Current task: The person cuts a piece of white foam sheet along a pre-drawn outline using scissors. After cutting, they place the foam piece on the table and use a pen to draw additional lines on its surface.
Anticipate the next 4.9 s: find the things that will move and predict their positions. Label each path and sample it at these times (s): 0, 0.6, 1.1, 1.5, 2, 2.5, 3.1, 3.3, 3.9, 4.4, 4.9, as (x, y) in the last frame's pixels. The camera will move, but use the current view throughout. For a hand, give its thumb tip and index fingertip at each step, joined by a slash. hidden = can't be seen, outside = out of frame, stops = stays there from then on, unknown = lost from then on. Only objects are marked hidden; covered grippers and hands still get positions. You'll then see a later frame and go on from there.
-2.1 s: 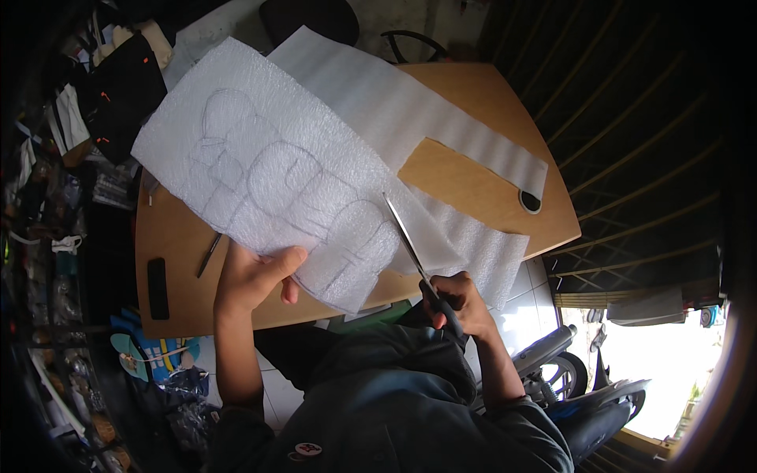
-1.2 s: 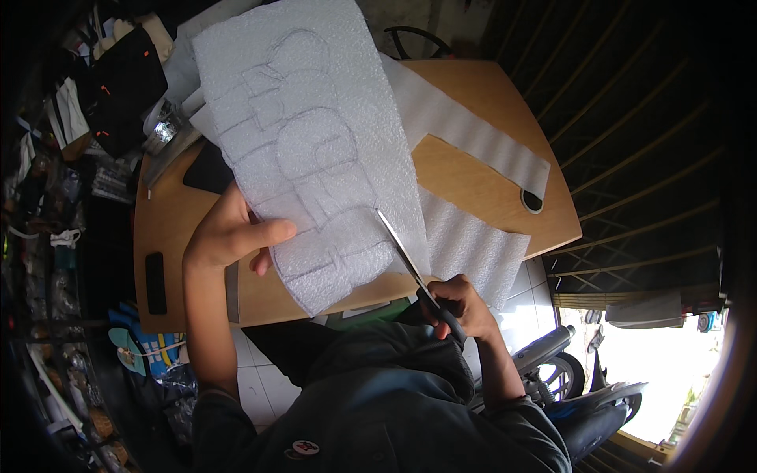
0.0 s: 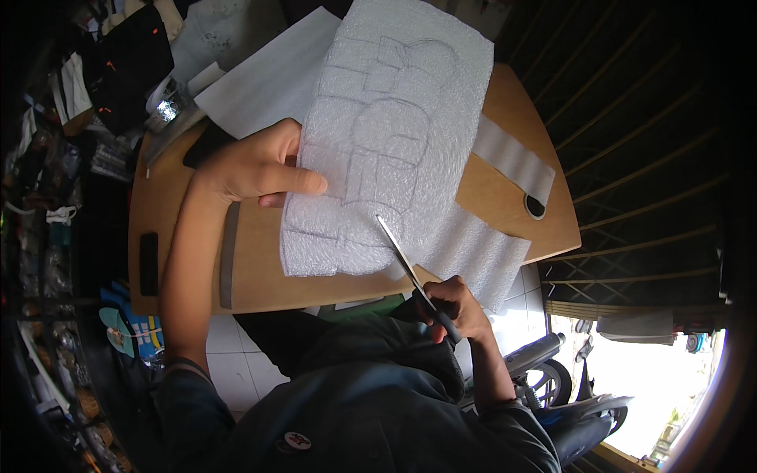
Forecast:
white foam sheet with drawn outline: (388, 140) (379, 138) (371, 136) (387, 132) (356, 137) (353, 142) (366, 142) (367, 139) (378, 147) (402, 151) (394, 155)
black-handled scissors: (418, 285) (442, 266) (447, 266) (456, 261) (447, 261) (437, 267) (436, 269) (435, 268) (433, 274) (436, 274) (457, 233)
left hand: (330, 190)/(326, 168) (349, 208)/(347, 193) (346, 209)/(339, 194) (359, 211)/(347, 182) (350, 229)/(342, 189) (336, 225)/(324, 177) (332, 220)/(333, 157) (331, 218)/(335, 153) (329, 220)/(343, 158) (342, 210)/(350, 164) (369, 238)/(371, 202)
right hand: (420, 336)/(431, 313) (444, 334)/(414, 305) (449, 336)/(430, 296) (460, 334)/(438, 295) (450, 332)/(431, 297) (428, 332)/(433, 302) (426, 329)/(440, 304) (423, 327)/(439, 304) (430, 321)/(442, 305) (433, 323)/(441, 305) (446, 336)/(428, 295)

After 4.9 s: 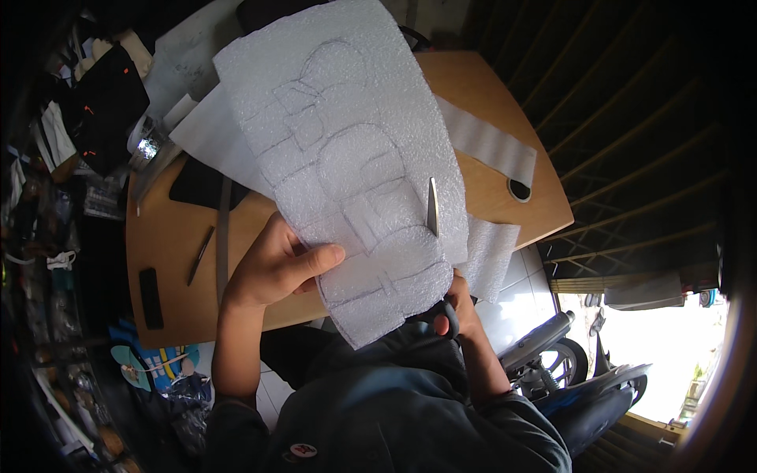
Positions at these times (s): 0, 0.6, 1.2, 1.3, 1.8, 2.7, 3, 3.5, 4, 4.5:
white foam sheet with drawn outline: (355, 166) (353, 168) (337, 185) (338, 189) (337, 193) (337, 190) (331, 191) stops
black-handled scissors: (435, 231) (429, 273) (434, 232) (435, 233) (425, 236) (418, 277) (413, 276) (411, 274) (400, 275) (405, 274)
left hand: (339, 251)/(342, 214) (318, 245)/(322, 199) (352, 268)/(348, 243) (356, 269)/(351, 243) (346, 270)/(342, 237) (316, 267)/(316, 210) (313, 267)/(313, 210) (315, 269)/(315, 218) (307, 259)/(309, 225) (308, 255)/(315, 234)
right hand: (436, 335)/(417, 296) (434, 337)/(434, 301) (427, 339)/(408, 284) (425, 339)/(407, 285) (426, 337)/(410, 293) (408, 328)/(418, 309) (406, 327)/(418, 310) (403, 322)/(416, 307) (410, 332)/(404, 313) (399, 320)/(405, 309)

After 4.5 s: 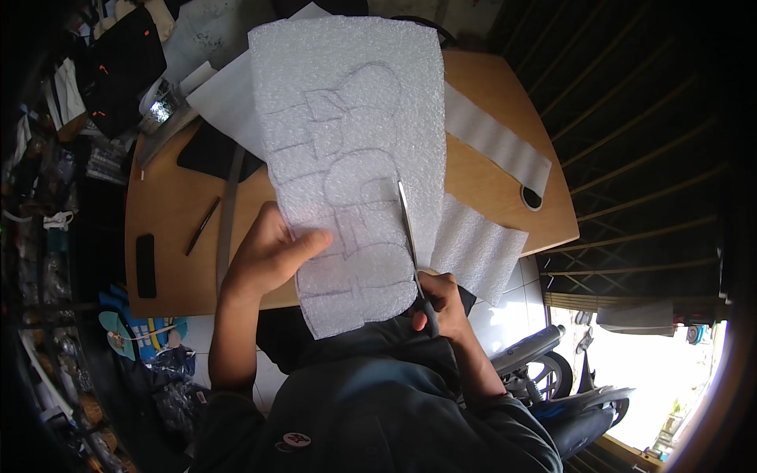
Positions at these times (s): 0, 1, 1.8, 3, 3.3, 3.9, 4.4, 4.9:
white foam sheet with drawn outline: (355, 175) (373, 186) (385, 196) (388, 193) (380, 191) (382, 198) stops
black-handled scissors: (415, 266) (423, 264) (444, 228) (436, 222) (423, 217) (429, 239) (431, 255) (433, 258)
left hand: (326, 234)/(334, 213) (344, 246)/(350, 207) (370, 264)/(371, 219) (354, 240)/(357, 225) (347, 228)/(348, 204) (350, 224)/(350, 230) (349, 224)/(342, 235) (352, 225)/(349, 228)
right hand: (405, 311)/(410, 301) (408, 322)/(415, 293) (403, 307)/(404, 282) (422, 297)/(423, 276) (417, 294)/(417, 278) (418, 307)/(430, 289) (416, 312)/(431, 290) (421, 310)/(437, 293)

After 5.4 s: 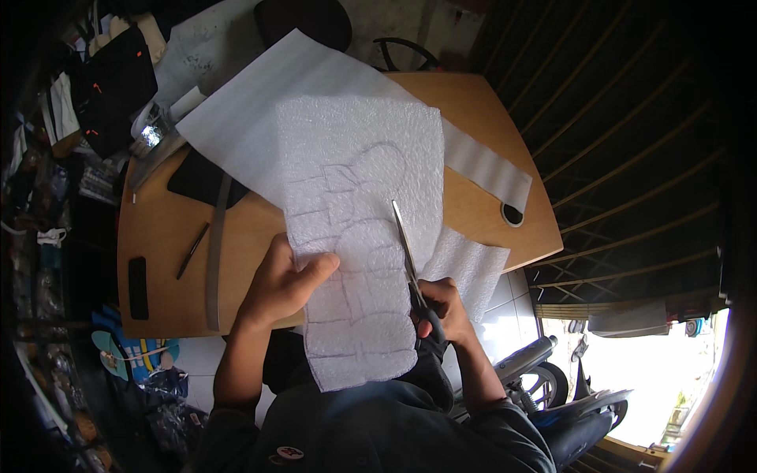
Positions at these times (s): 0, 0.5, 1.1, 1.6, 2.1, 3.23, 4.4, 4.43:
white foam sheet with drawn outline: (362, 233) (364, 240) (377, 245) (383, 247) (386, 249) (382, 250) (395, 261) (395, 261)
black-handled scissors: (414, 280) (416, 282) (422, 279) (426, 248) (427, 241) (426, 264) (438, 250) (437, 249)
left hand: (333, 256)/(330, 258) (336, 260)/(336, 256) (347, 268)/(350, 252) (357, 273)/(360, 253) (366, 284)/(365, 252) (356, 283)/(356, 261) (377, 304)/(370, 256) (377, 305)/(369, 257)
right hand: (405, 333)/(418, 311) (408, 333)/(419, 310) (422, 339)/(416, 308) (409, 331)/(408, 303) (398, 320)/(393, 293) (428, 339)/(420, 304) (386, 322)/(390, 293) (387, 323)/(391, 294)

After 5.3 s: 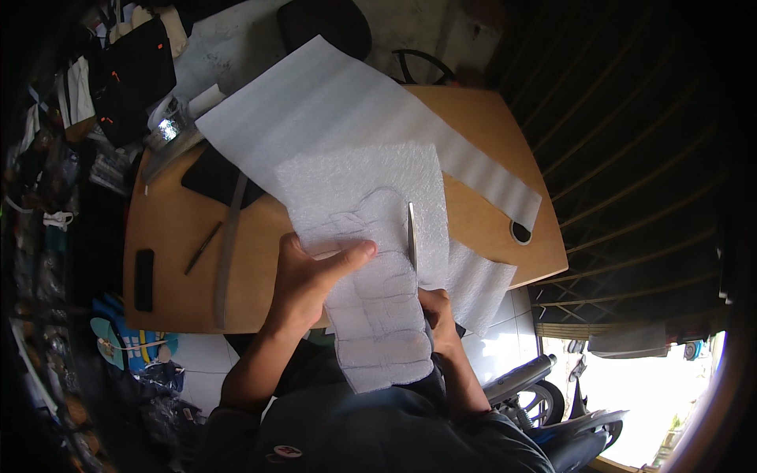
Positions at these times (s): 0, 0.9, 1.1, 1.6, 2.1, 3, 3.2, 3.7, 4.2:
white foam sheet with drawn outline: (370, 258) (373, 260) (374, 264) (365, 270) (362, 275) (383, 282) (394, 284) (394, 288) (395, 293)
black-handled scissors: (414, 267) (415, 267) (412, 281) (408, 287) (410, 289) (431, 258) (439, 253) stops
left hand: (369, 249)/(362, 231) (372, 245)/(360, 229) (371, 252)/(357, 231) (357, 254)/(341, 235) (363, 268)/(352, 236) (380, 267)/(371, 241) (390, 274)/(376, 245) stops
right hand: (393, 322)/(406, 313) (390, 319)/(402, 311) (395, 332)/(403, 312) (400, 345)/(400, 316) (404, 350)/(409, 318) (405, 343)/(398, 298) (390, 333)/(393, 298) (387, 321)/(392, 300) (390, 319)/(392, 296)

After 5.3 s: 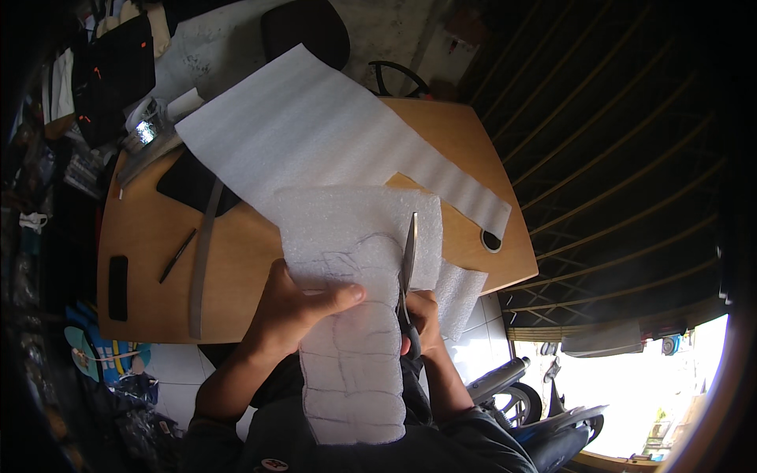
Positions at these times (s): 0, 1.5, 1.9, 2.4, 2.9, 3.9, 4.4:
white foam sheet with drawn outline: (357, 302) (346, 297) (357, 298) (343, 296) (336, 293) (320, 290) (301, 283)
left hand: (359, 291)/(343, 260) (356, 292)/(346, 237) (367, 290)/(358, 256) (358, 295)/(350, 237) (352, 293)/(348, 251) (337, 289)/(328, 224) (326, 287)/(321, 220)
right hand: (390, 357)/(393, 315) (403, 359)/(398, 319) (404, 356)/(395, 315) (400, 355)/(400, 319) (414, 358)/(407, 321) (412, 357)/(409, 320) (418, 359)/(413, 323)

